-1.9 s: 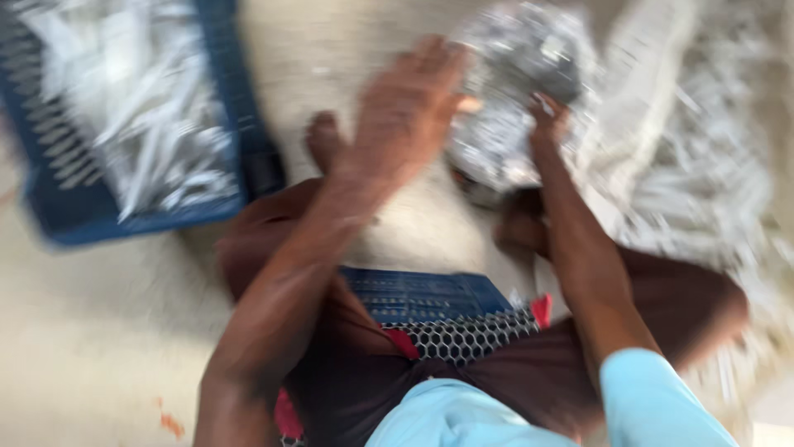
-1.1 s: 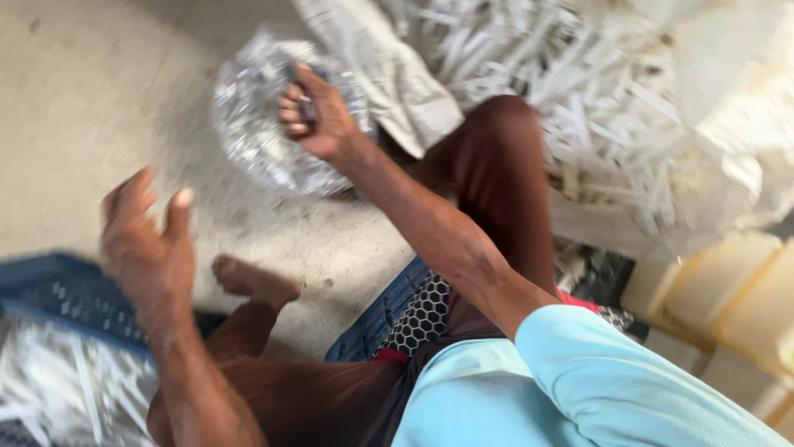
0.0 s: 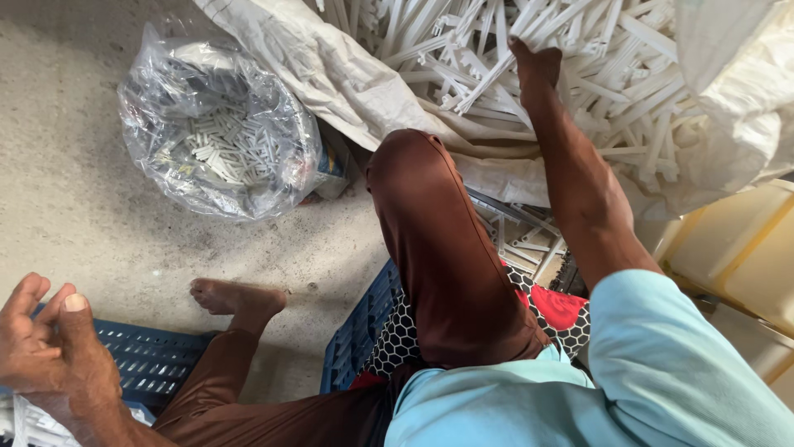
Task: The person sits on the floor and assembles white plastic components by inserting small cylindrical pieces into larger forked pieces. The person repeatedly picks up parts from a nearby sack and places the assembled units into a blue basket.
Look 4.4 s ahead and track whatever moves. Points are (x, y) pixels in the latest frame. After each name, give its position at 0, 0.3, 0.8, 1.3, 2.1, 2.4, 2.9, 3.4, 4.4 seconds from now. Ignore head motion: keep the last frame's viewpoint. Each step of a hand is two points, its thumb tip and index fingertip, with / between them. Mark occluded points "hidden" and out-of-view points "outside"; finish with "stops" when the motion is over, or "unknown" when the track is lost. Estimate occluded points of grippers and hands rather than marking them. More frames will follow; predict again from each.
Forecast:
handful of small white cylindrical pegs: hidden hidden hidden hidden hidden (191, 281) (175, 268) (162, 239) (152, 256)
bunch of long white forked plastic pieces: hidden hidden (599, 77) (157, 308) (139, 323) (104, 349) (106, 353) (116, 342) (127, 359)
left hand: (79, 296)/(41, 293) (87, 294)/(42, 286) (105, 301)/(62, 281) (137, 387)/(155, 302) (150, 312)/(155, 281) (79, 342)/(80, 316) (91, 350)/(101, 319) (115, 339)/(119, 308) (136, 351)/(149, 323)
right hand: (507, 30)/(524, 52) (495, 41)/(503, 51) (572, 78)/(567, 83) (193, 334)/(211, 305) (143, 341)/(194, 328) (148, 279)/(158, 290) (144, 260)/(138, 264) (123, 228)/(123, 226) (137, 288)/(140, 269)

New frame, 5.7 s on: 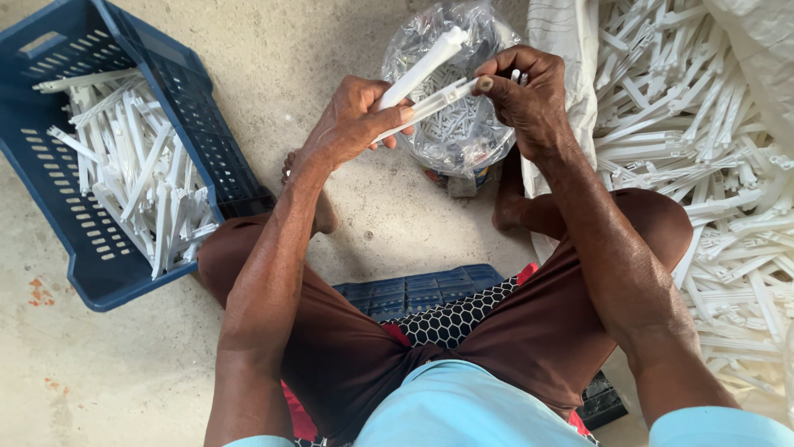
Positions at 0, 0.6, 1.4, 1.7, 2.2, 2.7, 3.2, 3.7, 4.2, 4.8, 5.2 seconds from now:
right hand: (478, 77)/(480, 78) (475, 82)/(482, 95) (462, 88)/(470, 105) (478, 78)/(479, 95) (465, 92)/(480, 123) (468, 92)/(479, 102) (464, 89)/(473, 98) (473, 77)/(474, 100) (465, 89)/(475, 98) (470, 89)/(481, 99) (475, 73)/(482, 93)

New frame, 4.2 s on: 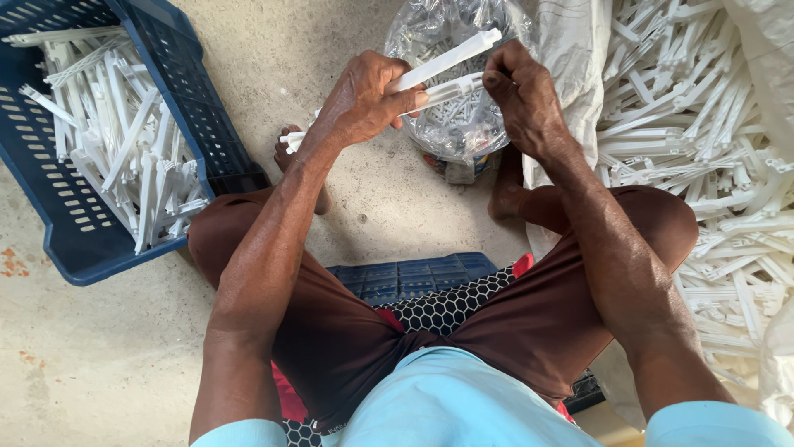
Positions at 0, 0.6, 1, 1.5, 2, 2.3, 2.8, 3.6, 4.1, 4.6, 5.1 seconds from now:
handful of small white cylindrical pegs: hidden hidden hidden hidden hidden hidden hidden hidden (536, 135) (550, 85) (502, 96)
bunch of long white forked plastic pieces: (391, 96) (393, 96) (394, 95) (395, 97) (395, 96) (393, 92) (386, 85) (399, 90) (313, 82) (199, 71) (387, 40)
right hand: (482, 72)/(492, 83) (488, 72)/(498, 85) (494, 56)/(498, 79) (482, 60)/(490, 87) (489, 70)/(492, 90) (484, 58)/(489, 66) (475, 60)/(495, 69) (483, 49)/(487, 86) (520, 111)/(521, 105) (544, 67)/(546, 56) (495, 60)/(489, 65)

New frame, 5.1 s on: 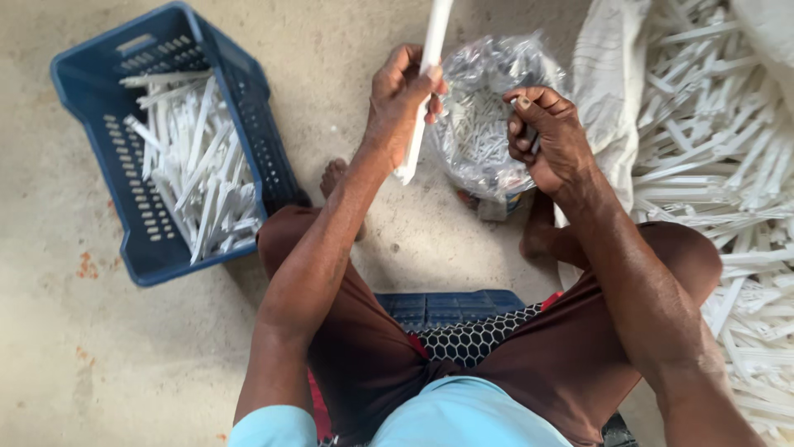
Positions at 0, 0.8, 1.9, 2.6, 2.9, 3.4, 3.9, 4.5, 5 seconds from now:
handful of small white cylindrical pegs: (527, 128) hidden (548, 112) (542, 105) (539, 92) (523, 90) (518, 94) hidden hidden
bunch of long white forked plastic pieces: (427, 77) (418, 56) (417, 98) (427, 107) (427, 113) stops
left hand: (433, 69)/(433, 62) (430, 41)/(426, 37) (462, 101)/(451, 79) (468, 108)/(454, 103) (470, 116)/(461, 105) (473, 120)/(462, 109) stops
right hand: (521, 97)/(516, 101) (500, 108)/(490, 119) (549, 85)/(535, 77) (546, 88)/(544, 86) (554, 80)/(559, 84) (537, 81)/(543, 81) (528, 89)/(533, 90) (545, 73)/(534, 102) (535, 83)/(532, 112)

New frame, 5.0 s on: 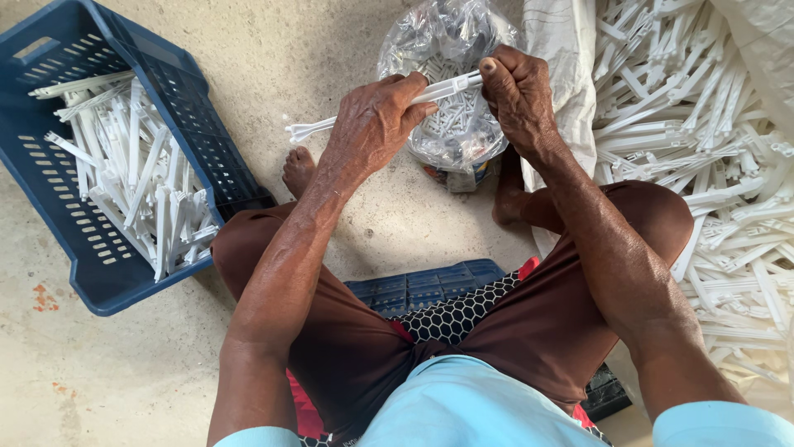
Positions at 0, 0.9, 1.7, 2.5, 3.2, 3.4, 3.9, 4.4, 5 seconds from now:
bunch of long white forked plastic pieces: (385, 106) (378, 106) (373, 104) stops
left hand: (432, 110)/(423, 94) (427, 111)/(416, 101) (424, 108)/(411, 101) stops
right hand: (490, 61)/(491, 92) (484, 69)/(485, 94) (481, 79)/(483, 87) (476, 72)/(483, 102) (480, 75)/(485, 84) (476, 76)/(484, 95) (476, 78)/(483, 88) (474, 78)/(482, 95) (478, 69)/(480, 94)

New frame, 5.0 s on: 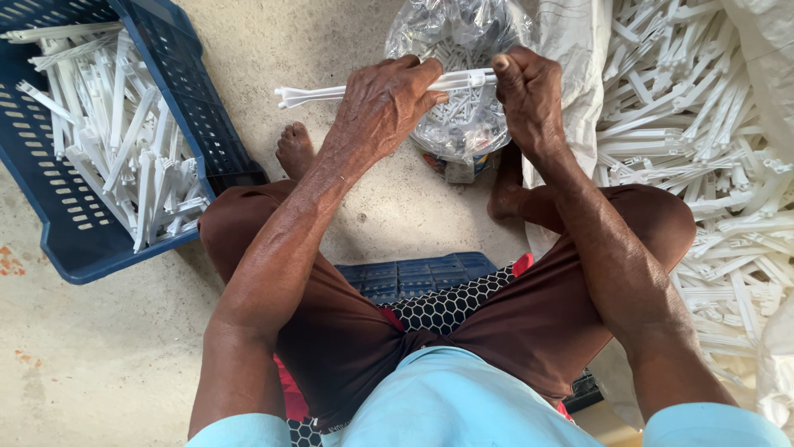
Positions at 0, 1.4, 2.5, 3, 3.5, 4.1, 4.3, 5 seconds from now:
handful of small white cylindrical pegs: hidden hidden hidden (514, 108) (549, 130) (698, 238) hidden hidden
left hand: (441, 99)/(427, 88) (446, 94)/(434, 77) (441, 89)/(440, 58) (440, 83)/(436, 56) unknown
right hand: (502, 61)/(499, 87) (504, 56)/(500, 95) (505, 53)/(505, 95) (524, 53)/(517, 101) (553, 78)/(543, 95) (717, 210)/(705, 215) (638, 221)/(642, 221) (729, 196)/(744, 198)

